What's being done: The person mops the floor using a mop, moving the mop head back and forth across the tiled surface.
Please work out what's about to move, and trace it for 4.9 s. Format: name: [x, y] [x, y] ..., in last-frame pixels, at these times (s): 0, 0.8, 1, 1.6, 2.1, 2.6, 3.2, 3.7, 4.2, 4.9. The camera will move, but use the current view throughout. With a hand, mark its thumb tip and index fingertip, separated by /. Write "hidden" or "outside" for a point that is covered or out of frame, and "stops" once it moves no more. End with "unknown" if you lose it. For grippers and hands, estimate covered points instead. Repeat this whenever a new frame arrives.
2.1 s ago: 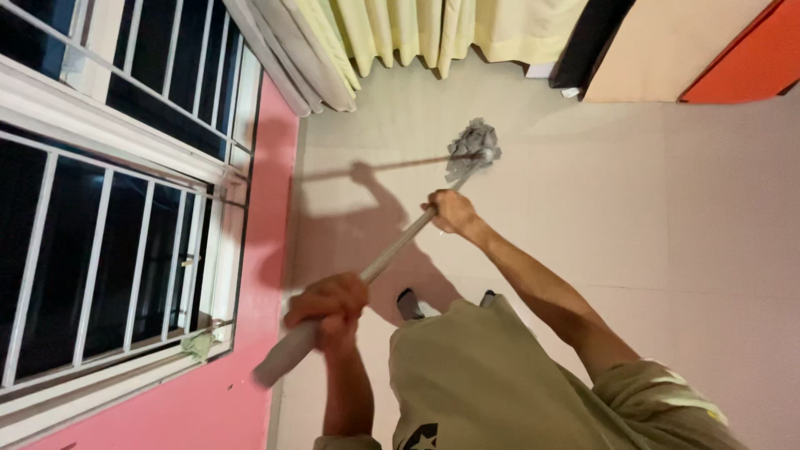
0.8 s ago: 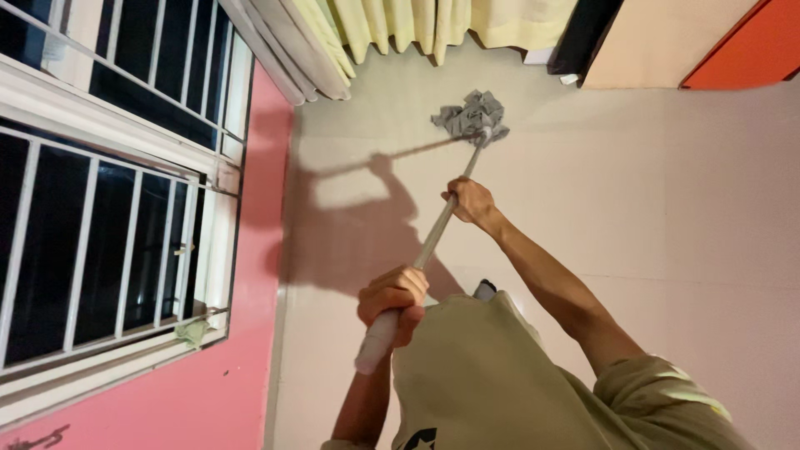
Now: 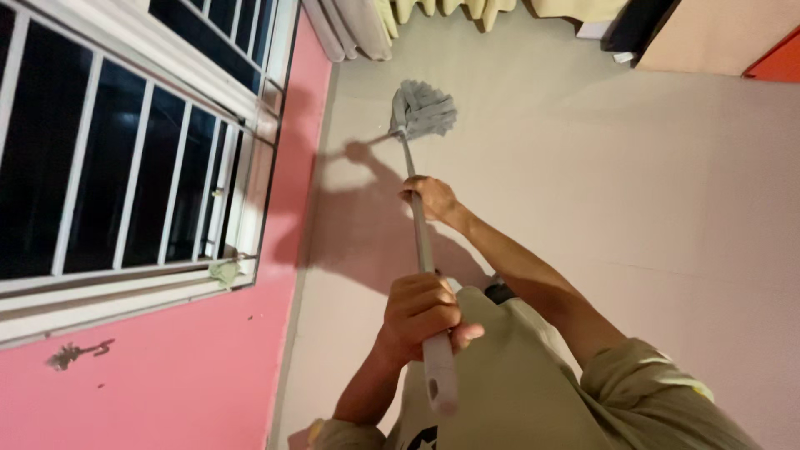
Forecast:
grey strip mop with long handle: [418, 214] [453, 195] [438, 200] [416, 222] [460, 203] [438, 209] [412, 238] [431, 213] [393, 232] [439, 220]
left hand: [487, 323]/[448, 324] [428, 267]/[419, 270] [431, 323]/[414, 313] [489, 358]/[445, 351] [489, 312]/[460, 305] [485, 359]/[448, 347] [459, 370]/[429, 360] [456, 320]/[432, 315] [407, 425]/[378, 401] [464, 341]/[438, 342]
right hand: [406, 198]/[403, 192] [453, 174]/[459, 177] [432, 178]/[440, 183] [410, 207]/[406, 203] [452, 183]/[456, 180] [424, 188]/[430, 189] [414, 219]/[406, 218] [428, 189]/[429, 188] [384, 212]/[392, 213] [436, 204]/[431, 200]

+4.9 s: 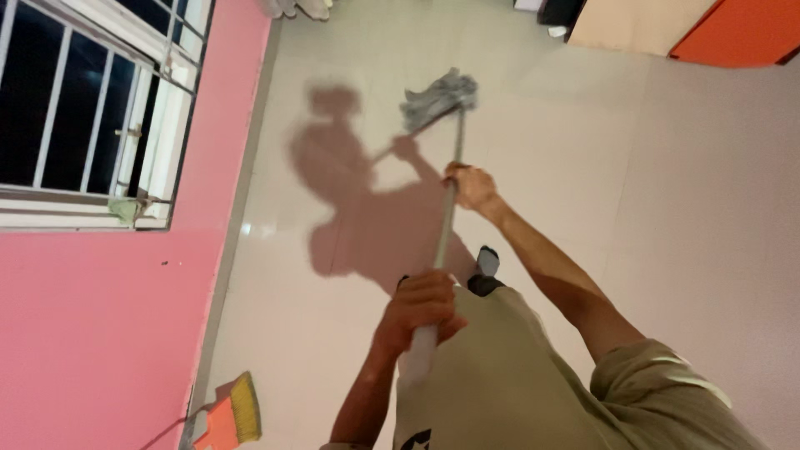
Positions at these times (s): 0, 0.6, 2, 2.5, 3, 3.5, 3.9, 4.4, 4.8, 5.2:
grey strip mop with long handle: [450, 200] [450, 190] [438, 196] [415, 224] [480, 181] [397, 222] [436, 210] [478, 176] [412, 223] [451, 217]
left hand: [469, 318]/[442, 318] [476, 318]/[446, 323] [465, 303]/[440, 312] [459, 359]/[417, 354] [507, 280]/[486, 280] [402, 344]/[387, 352] [428, 311]/[416, 313] [466, 253]/[460, 255] [395, 342]/[384, 348] [450, 325]/[428, 316]
right hand: [450, 185]/[445, 181] [442, 174]/[443, 175] [426, 175]/[427, 181] [404, 211]/[408, 212] [475, 166]/[471, 160] [386, 204]/[393, 205] [432, 197]/[433, 194] [478, 164]/[473, 158] [403, 206]/[410, 209] [440, 202]/[444, 201]

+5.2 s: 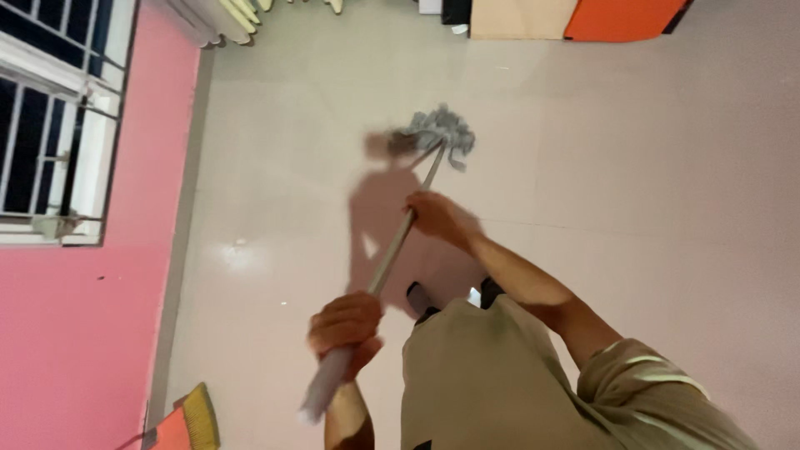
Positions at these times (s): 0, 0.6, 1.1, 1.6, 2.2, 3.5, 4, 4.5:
grey strip mop with long handle: [405, 228] [444, 197] [374, 254] [460, 202] [441, 204] [476, 185] [373, 261] [425, 214]
left hand: [383, 339]/[363, 332] [421, 275]/[410, 280] [360, 373]/[342, 380] [442, 282]/[428, 284] [425, 298]/[408, 301] [461, 268]/[453, 269] [343, 383]/[328, 397] [420, 330]/[400, 326]
right hand: [406, 212]/[410, 210] [444, 172]/[442, 173] [376, 238]/[379, 238] [464, 186]/[460, 180] [443, 188]/[445, 185] [478, 170]/[479, 162] [369, 246]/[378, 249] [419, 197]/[427, 198]

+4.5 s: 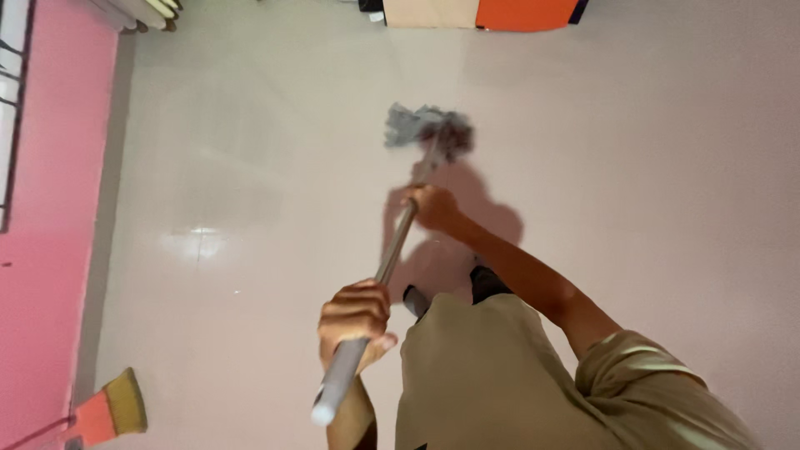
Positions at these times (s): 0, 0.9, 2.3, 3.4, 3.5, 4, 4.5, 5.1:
grey strip mop with long handle: [406, 220] [387, 236] [398, 224] [491, 174] [479, 180] [384, 243] [445, 208] [455, 184]
left hand: [394, 345]/[376, 340] [355, 362]/[338, 368] [345, 337]/[334, 347] [475, 253]/[457, 260] [467, 253]/[448, 260] [347, 360]/[330, 375] [433, 304]/[407, 308] [445, 254]/[425, 266]
right hand: [403, 200]/[412, 200] [387, 215]/[390, 214] [397, 211]/[404, 207] [492, 161]/[494, 159] [484, 162]/[487, 158] [386, 229]/[390, 226] [443, 192]/[446, 191] [456, 175]/[456, 168]

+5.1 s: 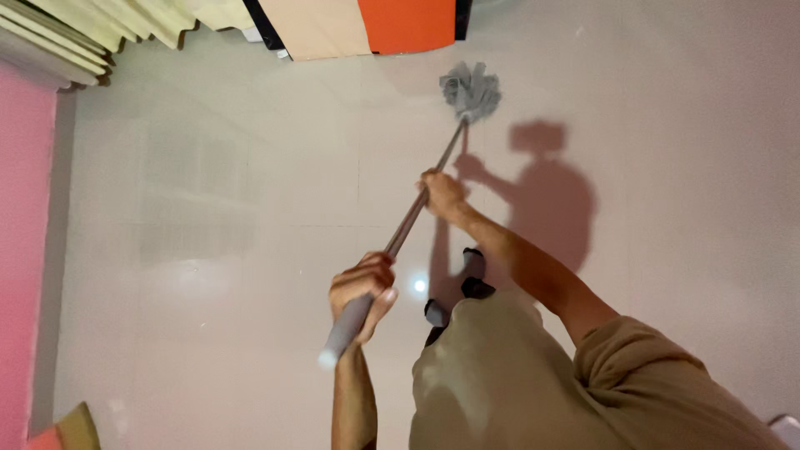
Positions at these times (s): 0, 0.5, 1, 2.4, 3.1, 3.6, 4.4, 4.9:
grey strip mop with long handle: [418, 206] [361, 281] [464, 186] [486, 181] [372, 264] [451, 217] [409, 253] [446, 238]
left hand: [398, 288]/[382, 300] [289, 423]/[282, 433] [458, 261]/[437, 268] [478, 257]/[460, 264] [296, 396]/[293, 408] [422, 315]/[407, 321] [344, 376]/[337, 385] [382, 356]/[382, 353]
right hand: [425, 192]/[425, 186] [374, 268]/[373, 264] [476, 173]/[470, 167] [485, 161]/[487, 162] [376, 247]/[386, 248] [456, 203]/[453, 199] [425, 244]/[413, 237] [460, 229]/[450, 222]

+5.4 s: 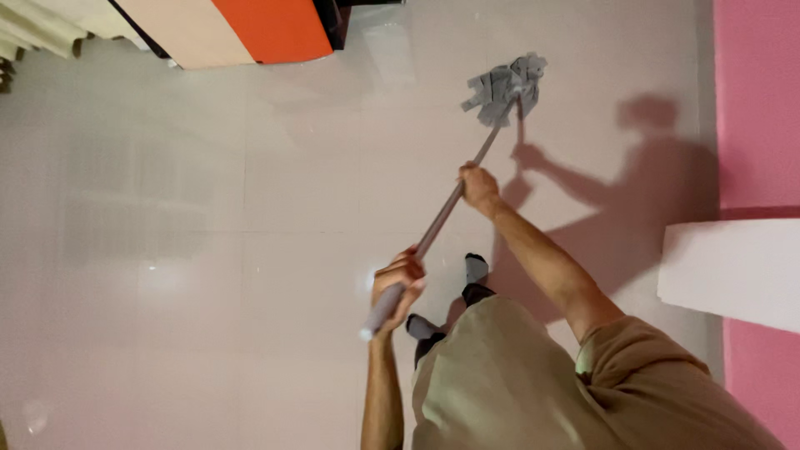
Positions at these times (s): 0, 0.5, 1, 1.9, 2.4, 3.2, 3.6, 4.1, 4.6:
grey strip mop with long handle: [454, 199] [351, 284] [502, 204] [392, 250] [420, 260] [463, 218] [362, 288] [420, 257] [403, 244]
left hand: [425, 281]/[414, 291] [248, 425]/[245, 434] [459, 272]/[460, 270] [313, 358]/[311, 365] [397, 385]/[373, 376] [440, 285]/[423, 296] [291, 421]/[299, 421] [408, 352]/[388, 357] [364, 323]/[353, 340]
right hand: [463, 183]/[460, 180] [375, 266]/[372, 263] [515, 181]/[511, 177] [406, 234]/[406, 233] [427, 244]/[427, 242] [466, 205]/[469, 206] [383, 269]/[381, 268] [426, 235]/[431, 237] [410, 222]/[417, 226]

